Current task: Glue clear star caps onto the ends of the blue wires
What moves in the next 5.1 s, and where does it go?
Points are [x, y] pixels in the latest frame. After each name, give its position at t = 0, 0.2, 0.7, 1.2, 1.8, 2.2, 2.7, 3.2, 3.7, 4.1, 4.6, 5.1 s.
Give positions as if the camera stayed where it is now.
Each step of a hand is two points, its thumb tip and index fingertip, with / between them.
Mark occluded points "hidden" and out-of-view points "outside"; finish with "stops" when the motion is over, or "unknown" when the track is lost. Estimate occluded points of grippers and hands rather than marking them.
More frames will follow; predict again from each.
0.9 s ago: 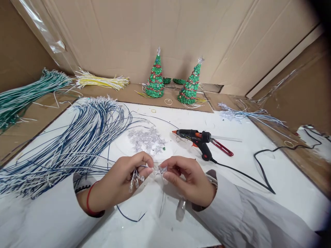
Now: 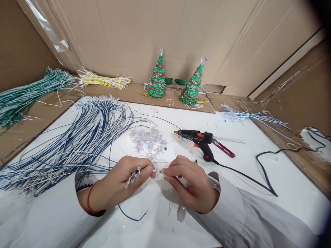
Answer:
bunch of blue and white wires: [135, 174] [137, 176] [136, 182] [137, 175] [138, 181] [137, 182] [135, 185] [131, 190] [118, 183] [125, 179] [136, 177] [140, 182]
clear star cap: [162, 172] [162, 174] [161, 180] [165, 175] [166, 176] [165, 178] [164, 178] [164, 179] [166, 173] [144, 202] [158, 184] [161, 184]
translucent glue syringe: [182, 210] [182, 210] [182, 210] [182, 210] [182, 210] [182, 210] [182, 210] [182, 210] [182, 210] [182, 210] [176, 178] [172, 152]
left hand: [154, 167]/[152, 181] [154, 171]/[150, 182] [154, 177]/[142, 191] [153, 171]/[149, 179] [152, 172]/[148, 181] [152, 172]/[149, 180] [153, 179]/[151, 177] [151, 180]/[157, 180] [139, 164]/[135, 181] [146, 170]/[131, 180] [147, 176]/[146, 175] [153, 179]/[154, 183]
right hand: [170, 178]/[163, 176] [170, 180]/[163, 180] [168, 184]/[161, 184] [167, 174]/[164, 173] [169, 177]/[165, 175] [169, 182]/[166, 178] [174, 183]/[166, 184] [174, 183]/[166, 184] [173, 180]/[168, 186] [170, 197]/[168, 180] [192, 181]/[186, 185] [172, 146]/[172, 150]

